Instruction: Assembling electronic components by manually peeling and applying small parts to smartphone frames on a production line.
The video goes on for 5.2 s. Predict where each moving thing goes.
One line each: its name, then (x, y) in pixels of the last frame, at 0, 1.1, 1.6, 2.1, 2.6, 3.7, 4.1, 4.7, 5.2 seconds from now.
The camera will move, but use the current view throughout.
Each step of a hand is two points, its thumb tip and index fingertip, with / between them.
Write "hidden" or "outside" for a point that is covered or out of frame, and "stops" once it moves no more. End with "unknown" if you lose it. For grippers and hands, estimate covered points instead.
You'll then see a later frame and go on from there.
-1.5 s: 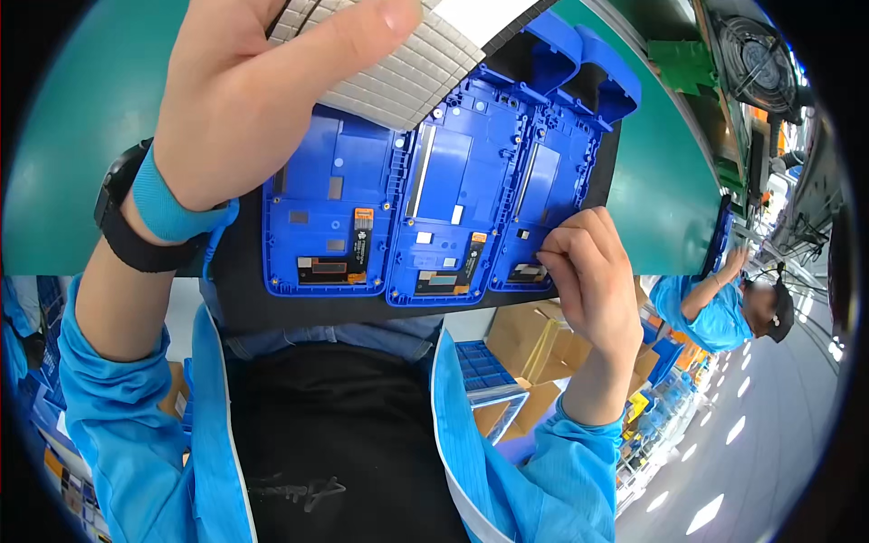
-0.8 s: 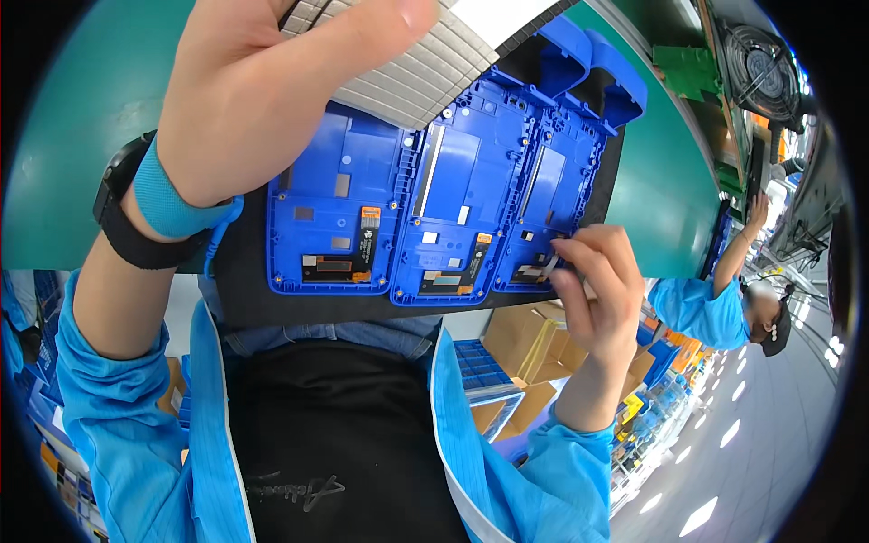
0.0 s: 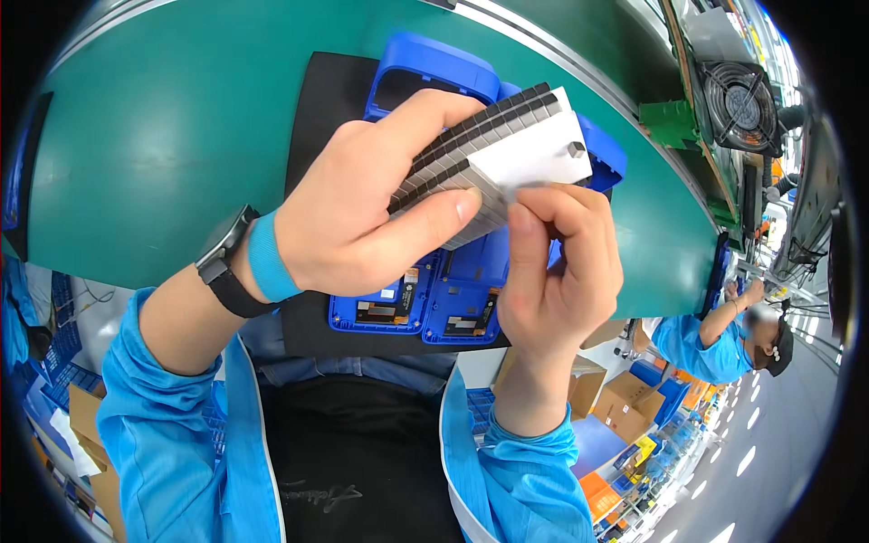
stack of white sheets with grey foam pads: (492, 160) (479, 112) (428, 144) (440, 139) (430, 147) (414, 157) (489, 147) (492, 151) (458, 85)
left hand: (463, 198)/(484, 113) (468, 97)/(461, 58) (452, 167)/(478, 95) (471, 167)/(486, 98) (459, 173)/(480, 103) (443, 173)/(452, 102) (454, 179)/(481, 108) (481, 167)/(495, 119) (442, 87)/(453, 25)
right hand: (504, 203)/(520, 193) (488, 284)/(488, 278) (470, 295)/(469, 288) (476, 294)/(474, 287) (472, 300)/(478, 292) (479, 316)/(481, 310) (510, 225)/(521, 218) (499, 170)/(506, 172) (498, 229)/(497, 229)

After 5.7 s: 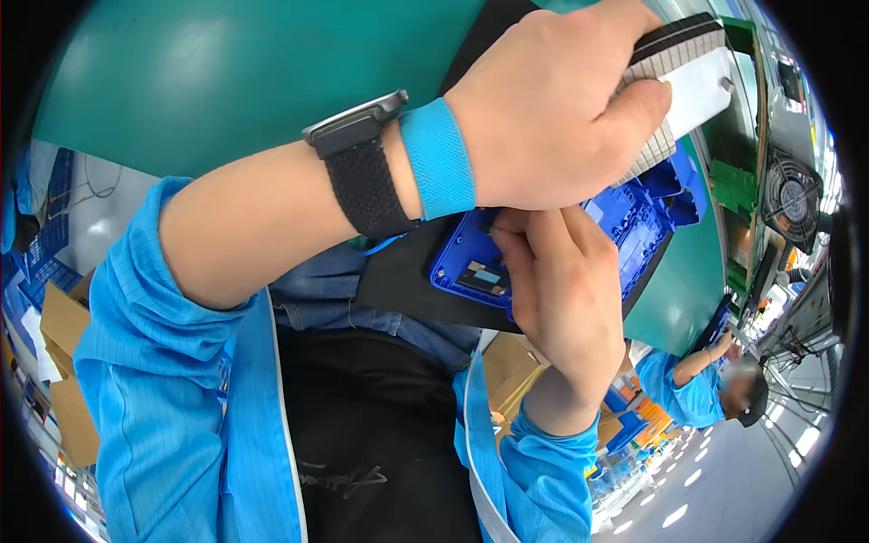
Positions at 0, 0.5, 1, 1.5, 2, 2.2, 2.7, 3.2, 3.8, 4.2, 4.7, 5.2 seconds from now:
stack of white sheets with grey foam pads: (672, 92) (670, 75) (688, 98) (683, 92) (675, 92) (676, 90) (674, 96) (540, 183) (418, 280) (141, 36) hidden hidden
black foam tray with three blue phone frames: (591, 217) (591, 217) (591, 217) (591, 217) (591, 217) (591, 217) (591, 217) (591, 217) (558, 213) (560, 225) (643, 285) (659, 276)
left hand: (676, 95)/(669, 41) (659, 74)/(630, 34) (657, 109)/(625, 91) (672, 84)/(644, 63) (659, 82)/(626, 63) (662, 81)/(629, 62) (670, 95)/(684, 28) (494, 168)/(499, 97) (375, 248)/(417, 219) (117, 38)/(141, 23) unknown
right hand: (505, 231)/(509, 218) (487, 234)/(477, 209) (520, 226)/(519, 202) (512, 261)/(520, 251) (491, 271)/(498, 259) (490, 269)/(499, 259) (443, 336)/(493, 263) (395, 360)/(384, 336) (433, 269)/(442, 239) (485, 315)/(479, 310) (551, 411)/(545, 407) (551, 351)/(552, 358)

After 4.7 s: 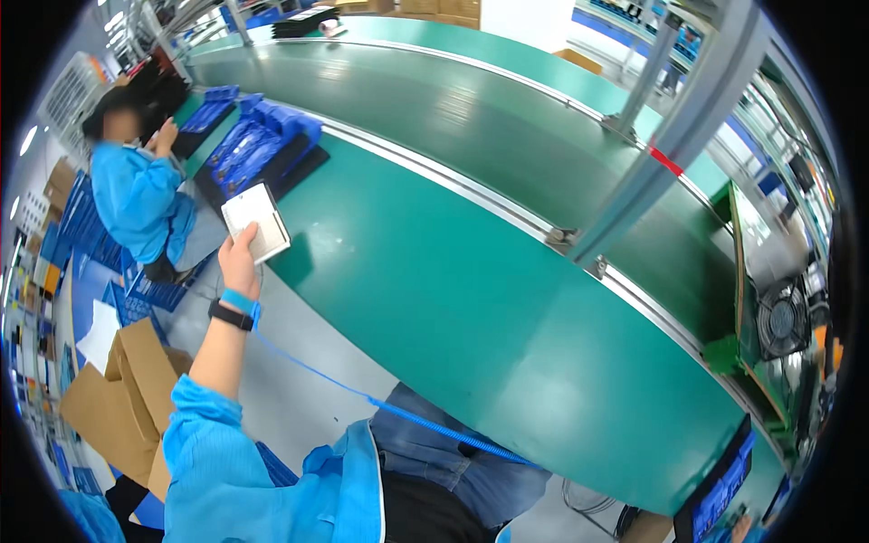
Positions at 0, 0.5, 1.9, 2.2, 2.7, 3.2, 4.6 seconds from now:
stack of white sheets with grey foam pads: (255, 224) (242, 208) (274, 188) (308, 238) (467, 483) (486, 370) (578, 442)
stacked black foam trays with blue phone frames: (261, 152) (278, 157) (281, 146) (304, 177) (448, 337) (574, 408) (606, 411)
left hand: (253, 228)/(255, 223) (239, 198)/(240, 199) (264, 184)/(271, 189) (298, 235)/(315, 233) (451, 486)/(462, 467) (481, 381)/(482, 345) (569, 459)/(564, 431)
right hand: outside outside (643, 456)/(648, 453) (517, 407)/(519, 385) (519, 398)/(528, 374) (627, 462)/(638, 447) (605, 479)/(621, 472)

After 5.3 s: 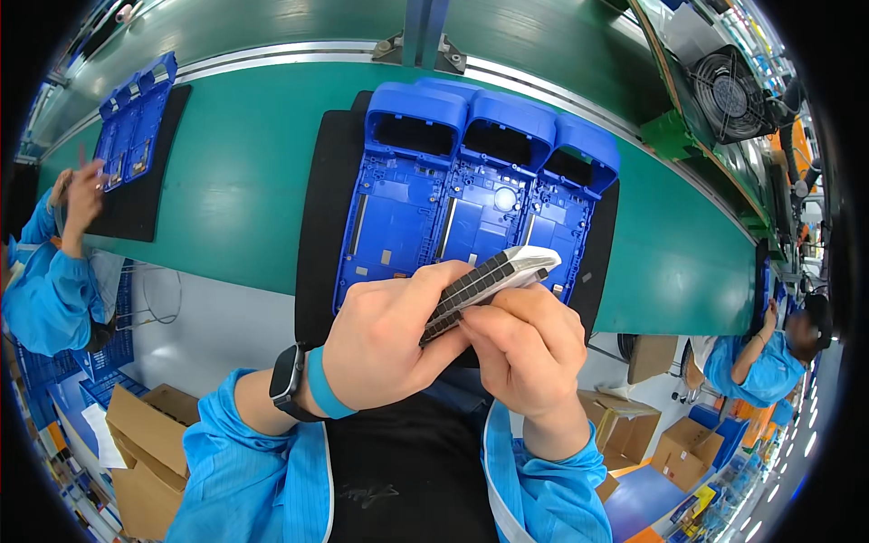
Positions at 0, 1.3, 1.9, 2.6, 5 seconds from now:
stack of white sheets with grey foam pads: (489, 288) (509, 255) (437, 137) hidden hidden
left hand: (469, 324)/(466, 267) (474, 302)/(497, 220) (435, 166)/(425, 114) unknown
right hand: (462, 315)/(473, 309) (487, 273)/(505, 270) (584, 285)/(588, 284) (550, 288)/(548, 283) (563, 302)/(561, 299)

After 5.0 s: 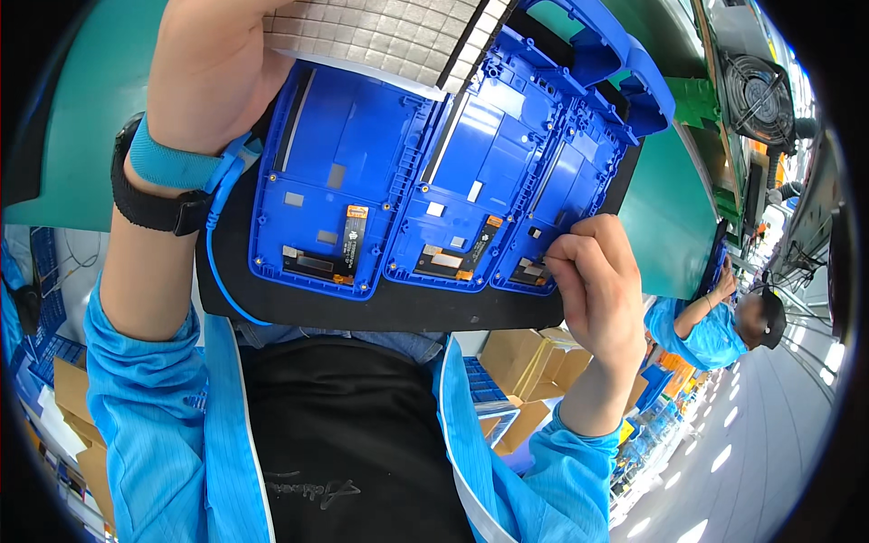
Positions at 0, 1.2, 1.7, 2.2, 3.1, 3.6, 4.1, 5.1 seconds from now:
stack of white sheets with grey foam pads: hidden (472, 8) (469, 11) outside outside outside outside outside
right hand: (557, 255)/(559, 253) (541, 120)/(560, 103) (525, 94)/(532, 92) (494, 205)/(490, 204) (460, 214)/(455, 206) (458, 223)/(462, 216) (475, 244)/(478, 236) (503, 231)/(523, 216)

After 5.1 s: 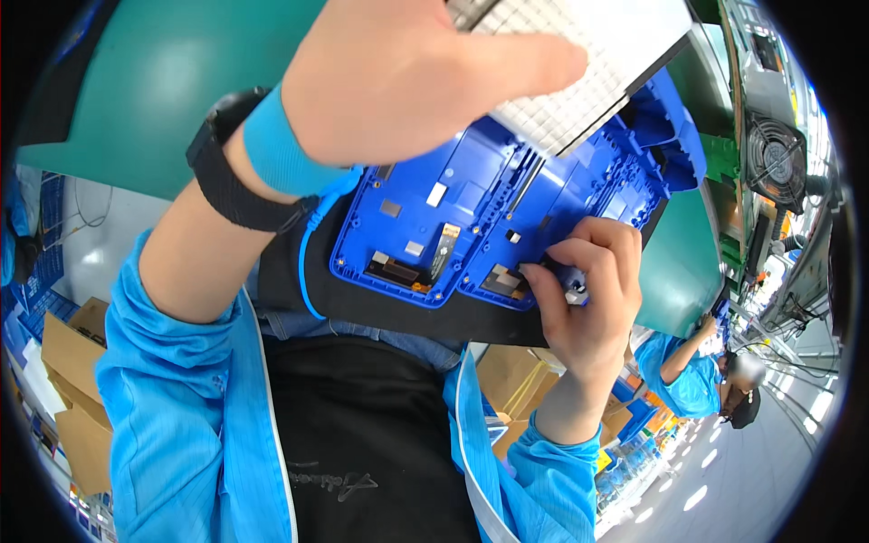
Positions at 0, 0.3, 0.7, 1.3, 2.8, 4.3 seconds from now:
stack of white sheets with grey foam pads: (581, 61) (585, 62) (591, 71) outside outside outside
left hand: (591, 105)/outside (565, 109)/outside (574, 130)/(592, 13) outside outside outside
right hand: (540, 264)/(562, 254) (613, 166)/(641, 159) (606, 125)/(615, 124) (469, 204)/(478, 197) (436, 207)/(442, 206) (472, 238)/(482, 234)

